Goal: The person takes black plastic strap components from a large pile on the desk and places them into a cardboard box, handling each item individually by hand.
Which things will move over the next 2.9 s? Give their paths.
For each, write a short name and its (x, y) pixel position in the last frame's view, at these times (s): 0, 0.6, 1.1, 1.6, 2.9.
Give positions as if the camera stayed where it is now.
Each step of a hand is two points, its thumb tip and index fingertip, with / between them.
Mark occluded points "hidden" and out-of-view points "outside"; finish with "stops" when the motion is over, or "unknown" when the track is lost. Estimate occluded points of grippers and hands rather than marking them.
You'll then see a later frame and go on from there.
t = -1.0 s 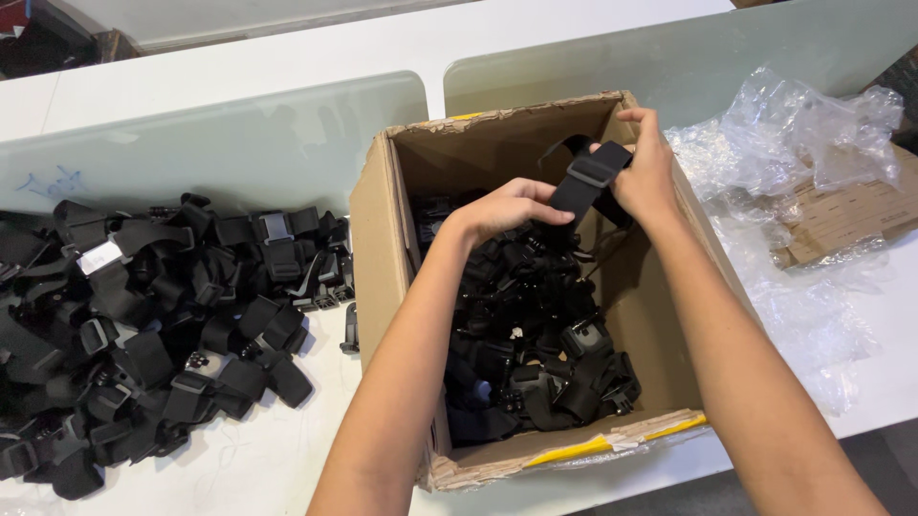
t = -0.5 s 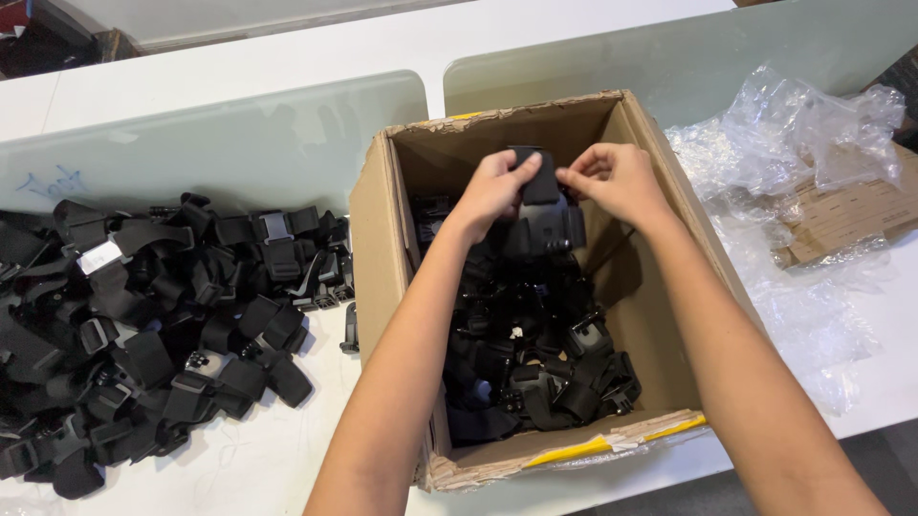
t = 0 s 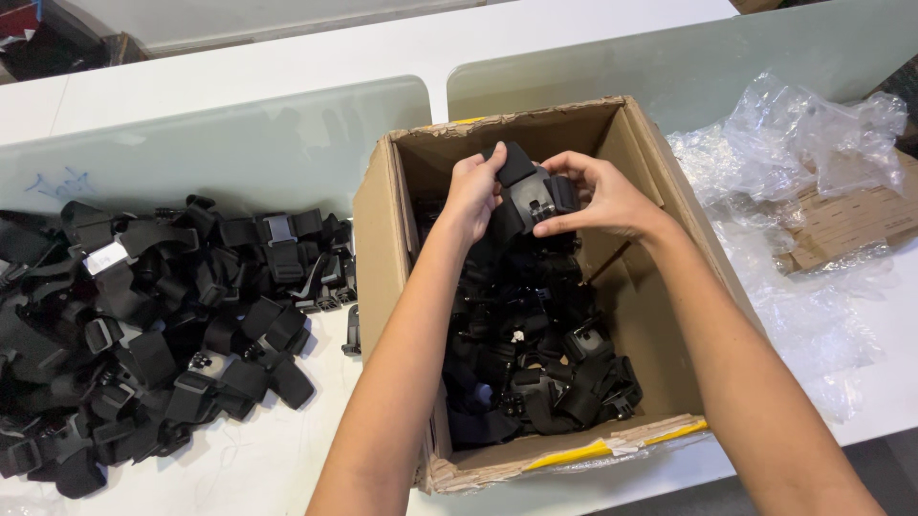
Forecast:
black strap with plastic mount: (531, 199) (559, 193) (534, 200) (526, 184) (160, 275)
left hand: (501, 142)/(512, 161) (555, 179)/(545, 191) (512, 213)/(521, 190) (499, 201)/(502, 179) (41, 292)/(86, 265)
right hand: (543, 231)/(537, 177) (575, 147)/(588, 187) (544, 165)/(557, 215) (541, 153)/(550, 200) (237, 236)/(223, 230)

